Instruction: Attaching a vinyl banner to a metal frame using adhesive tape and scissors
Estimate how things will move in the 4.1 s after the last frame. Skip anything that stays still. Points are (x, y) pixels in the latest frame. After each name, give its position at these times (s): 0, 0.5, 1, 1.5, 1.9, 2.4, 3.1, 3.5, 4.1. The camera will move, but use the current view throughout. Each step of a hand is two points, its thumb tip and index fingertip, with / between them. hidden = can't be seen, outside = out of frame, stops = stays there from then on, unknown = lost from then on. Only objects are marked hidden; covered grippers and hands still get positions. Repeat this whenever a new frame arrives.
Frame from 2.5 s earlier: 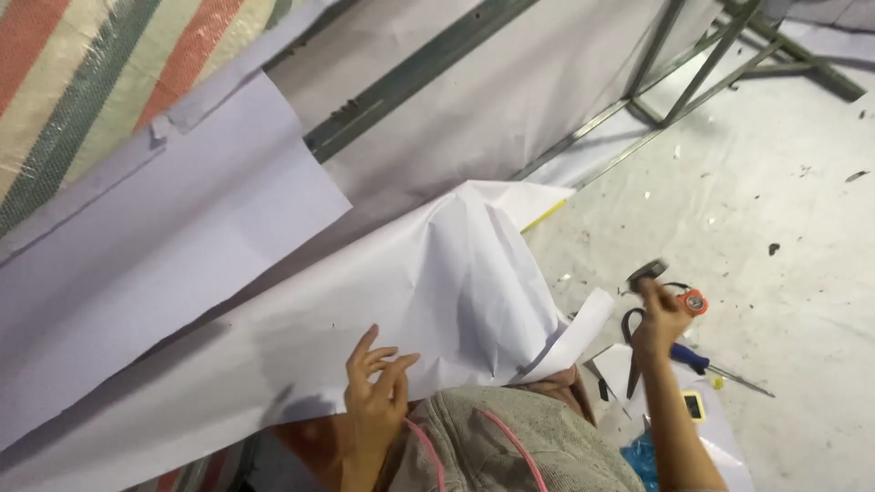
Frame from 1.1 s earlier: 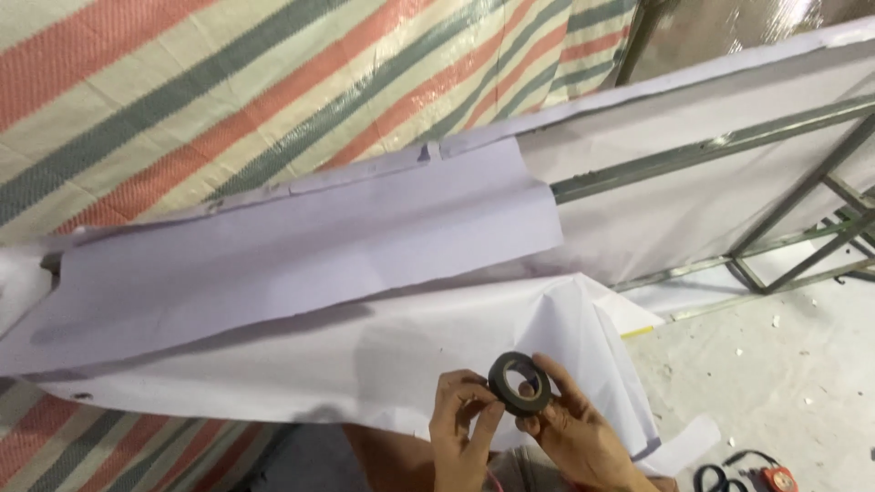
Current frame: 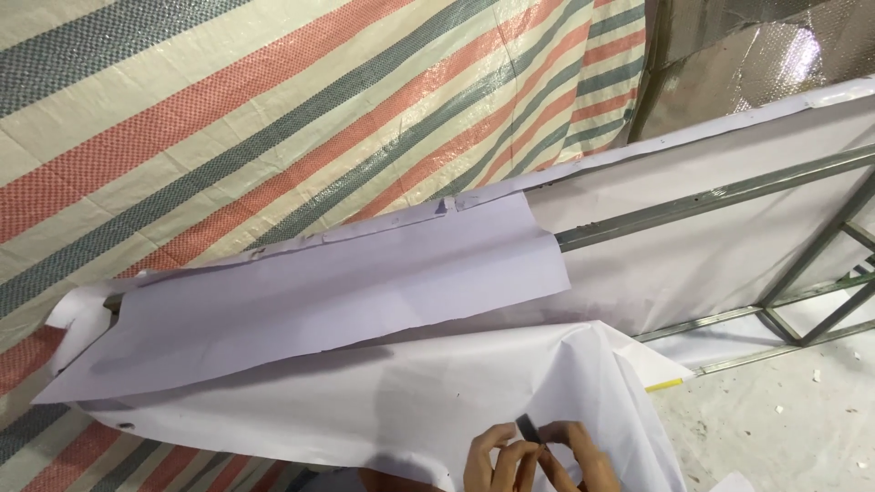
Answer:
roll of black tape: (528, 430) (552, 446) (573, 229) (468, 153) (464, 175) (457, 187) (478, 207) (479, 220) (460, 178)
pale lavender vinyl sheet: (325, 298) (325, 298) (325, 298) (360, 319) (364, 330) (370, 328) (372, 330) (371, 333) (374, 339)
left hand: (528, 450)/(538, 457) (530, 448)/(528, 427) (413, 231)/(420, 212) (426, 218)/(442, 210) (425, 224)/(443, 213) (433, 227)/(436, 189) (432, 226)/(432, 187) (430, 226)/(434, 194) (440, 231)/(440, 222)
right hand: (539, 449)/(535, 442) (554, 444)/(552, 446) (558, 222)/(538, 216) (466, 163)/(452, 143) (459, 176)/(444, 162) (449, 193)/(445, 184) (464, 196)/(460, 205) (471, 214)/(460, 217) (455, 185)/(442, 171)

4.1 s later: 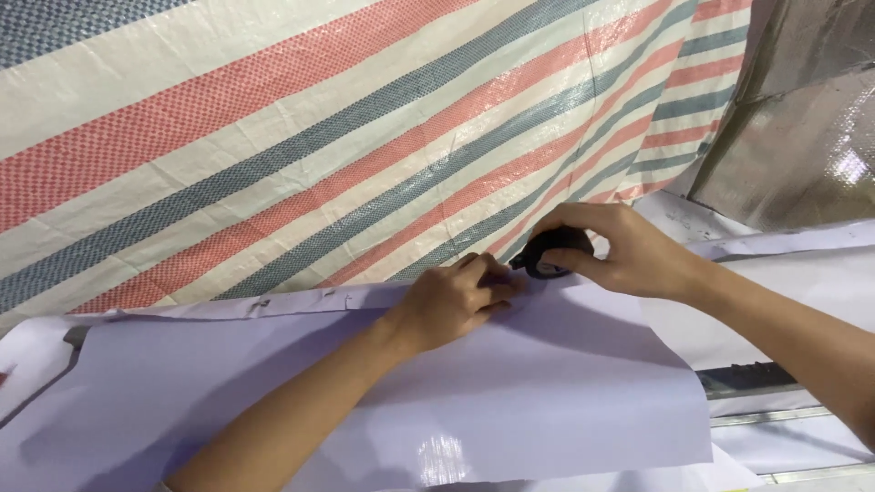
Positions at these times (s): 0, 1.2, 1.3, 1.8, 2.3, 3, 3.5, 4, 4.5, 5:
roll of black tape: (556, 253) (541, 264) (540, 265) (523, 259) (514, 263) (504, 269) (509, 264) (531, 261) (551, 258) (553, 253)
pale lavender vinyl sheet: (390, 396) (384, 392) (383, 393) (382, 392) (382, 392) (380, 390) stops
left hand: (505, 308)/(507, 295) (500, 279)/(499, 276) (504, 278)/(497, 277) (492, 277)/(484, 275) (489, 281)/(477, 280) (485, 279)/(469, 261) (499, 285)/(472, 267) (494, 277)/(468, 260) (497, 276)/(468, 259) (496, 278)/(478, 260)
right hand: (546, 262)/(530, 238) (525, 266)/(519, 253) (525, 267)/(518, 254) (519, 267)/(503, 236) (522, 268)/(502, 237) (517, 271)/(494, 246) (518, 268)/(494, 243) (543, 261)/(513, 243) (567, 250)/(525, 242) (557, 256)/(527, 248)

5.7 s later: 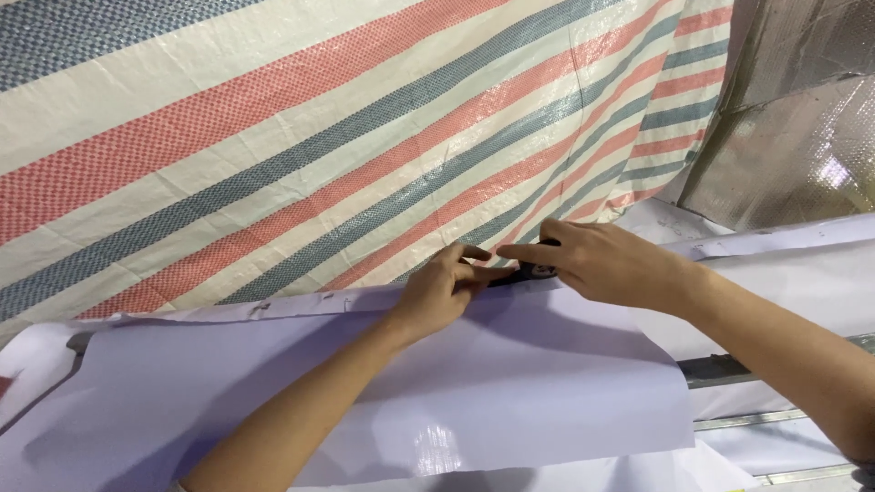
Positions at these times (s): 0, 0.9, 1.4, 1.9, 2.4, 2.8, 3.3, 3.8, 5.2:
roll of black tape: (541, 261) (538, 261) (551, 256) (549, 255) (551, 257) (546, 261) (535, 258) (549, 263) (561, 254)
pale lavender vinyl sheet: (380, 390) (377, 388) (376, 390) (371, 391) (366, 394) (365, 385) (355, 387) stops
left hand: (479, 289)/(498, 281) (475, 302)/(472, 300) (468, 290)/(471, 297) (475, 289)/(480, 297) (501, 284)/(502, 274) (515, 271)/(510, 262) (517, 273)/(498, 274) (534, 271)/(498, 282) (502, 273)/(502, 268)
right hand: (558, 262)/(510, 257) (555, 249)/(527, 242) (573, 248)/(542, 243) (572, 246)/(530, 241) (561, 246)/(535, 243) (553, 257)/(527, 245) (518, 271)/(533, 251) (527, 279)/(559, 279) (528, 260)/(559, 276)

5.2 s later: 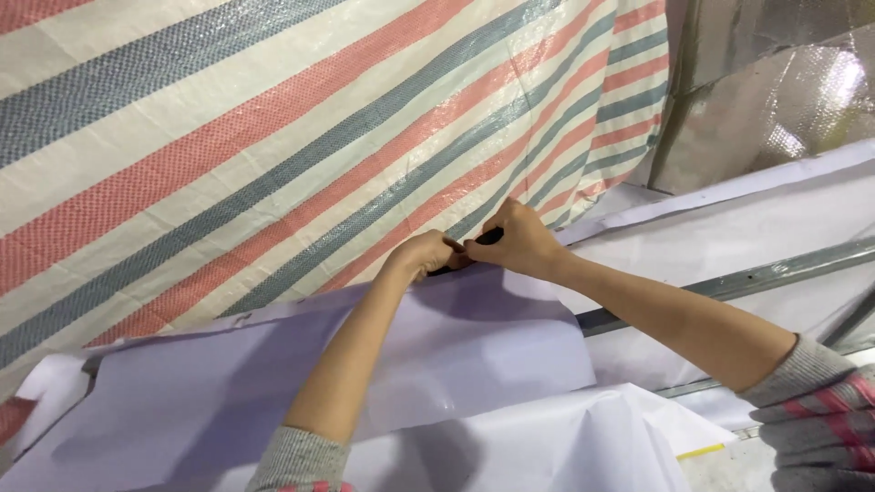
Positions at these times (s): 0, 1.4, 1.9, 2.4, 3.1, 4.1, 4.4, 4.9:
roll of black tape: (491, 238) (517, 221) (524, 211) (545, 225) (539, 237) (551, 258) (546, 264) (535, 264)
pale lavender vinyl sheet: (335, 372) (338, 370) (351, 364) (340, 371) stops
left hand: (456, 263)/(458, 259) (480, 259)/(465, 259) (495, 258)/(477, 252) (471, 236)/(474, 234) (476, 259)/(471, 238) (492, 263)/(491, 253) (490, 259)/(490, 250) (496, 256)/(492, 254)
right hand: (464, 246)/(492, 257) (499, 196)/(509, 209) (502, 188)/(515, 197) (521, 214)/(545, 232) (520, 255)/(545, 248) (514, 267)/(550, 283) (524, 279)/(526, 265) (514, 271)/(538, 277)

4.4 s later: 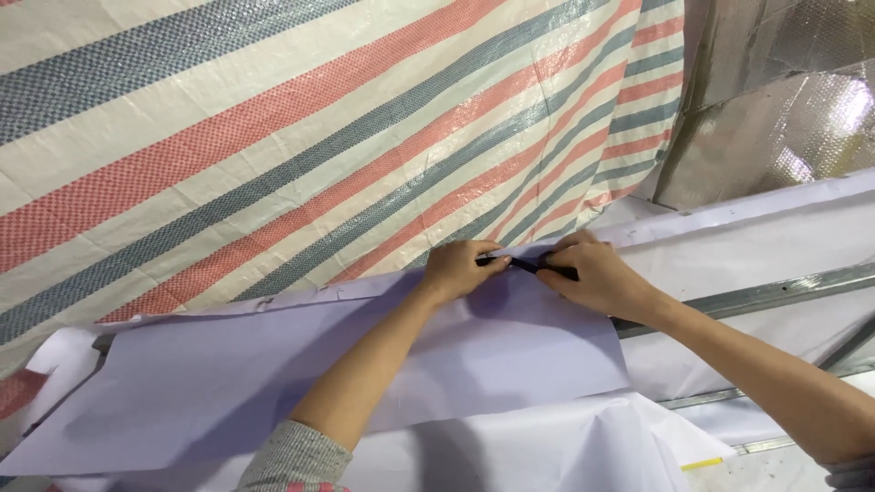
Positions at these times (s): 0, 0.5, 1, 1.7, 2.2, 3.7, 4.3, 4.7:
roll of black tape: (561, 268) (549, 267) (541, 266) (531, 265) (526, 268) (520, 170) (509, 206) (503, 218)
pale lavender vinyl sheet: (349, 361) (348, 363) (351, 361) (334, 353) (336, 356) (351, 342) stops
left hand: (506, 259)/(504, 251) (511, 257)/(505, 255) (508, 257)/(505, 251) (500, 257)/(507, 252) (500, 262)/(506, 249) (487, 283)/(486, 237) (474, 256)/(479, 253) (475, 256)/(474, 257)
right hand: (538, 282)/(540, 267) (528, 272)/(551, 281) (528, 270)/(555, 284) (520, 269)/(540, 290) (511, 275)/(529, 283) (513, 199)/(517, 181) (508, 238)/(493, 230) (503, 249)/(493, 245)

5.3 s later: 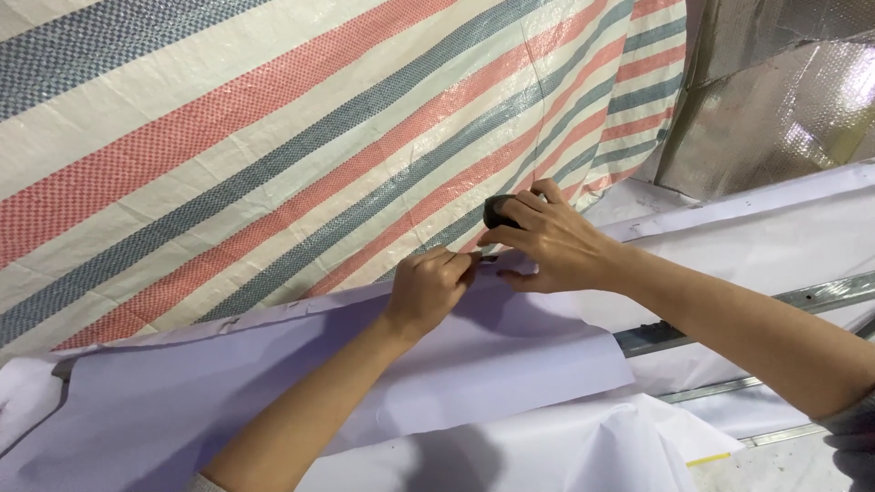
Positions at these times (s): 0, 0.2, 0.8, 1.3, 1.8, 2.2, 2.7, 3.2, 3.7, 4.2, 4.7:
roll of black tape: (502, 213) (500, 225) (505, 237) (506, 236) (509, 241) (510, 232) (513, 226) (515, 219) (686, 243) (641, 285) (632, 275)
pale lavender vinyl sheet: (335, 377) (336, 378) (337, 380) (336, 384) (339, 382) (334, 376) (347, 390) (338, 393) (329, 411) (349, 400) (370, 380)
left hand: (467, 268)/(467, 269) (461, 270)/(463, 270) (443, 272)/(445, 285) (446, 278)/(446, 288) (492, 416)/(472, 308) (429, 387)/(472, 347) (458, 430)/(485, 384) (479, 437)/(496, 394) (473, 438)/(498, 401) (483, 447)/(501, 399) (378, 474)/(358, 384)
right hand: (501, 270)/(493, 243) (504, 261)/(495, 251) (503, 268)/(500, 268) (504, 269)/(508, 269) (500, 269)/(502, 269) (501, 265)/(498, 263) (502, 255)/(499, 256) (503, 265)/(498, 248) (624, 188)/(642, 175) (575, 278)/(578, 296) (591, 247)/(554, 238)

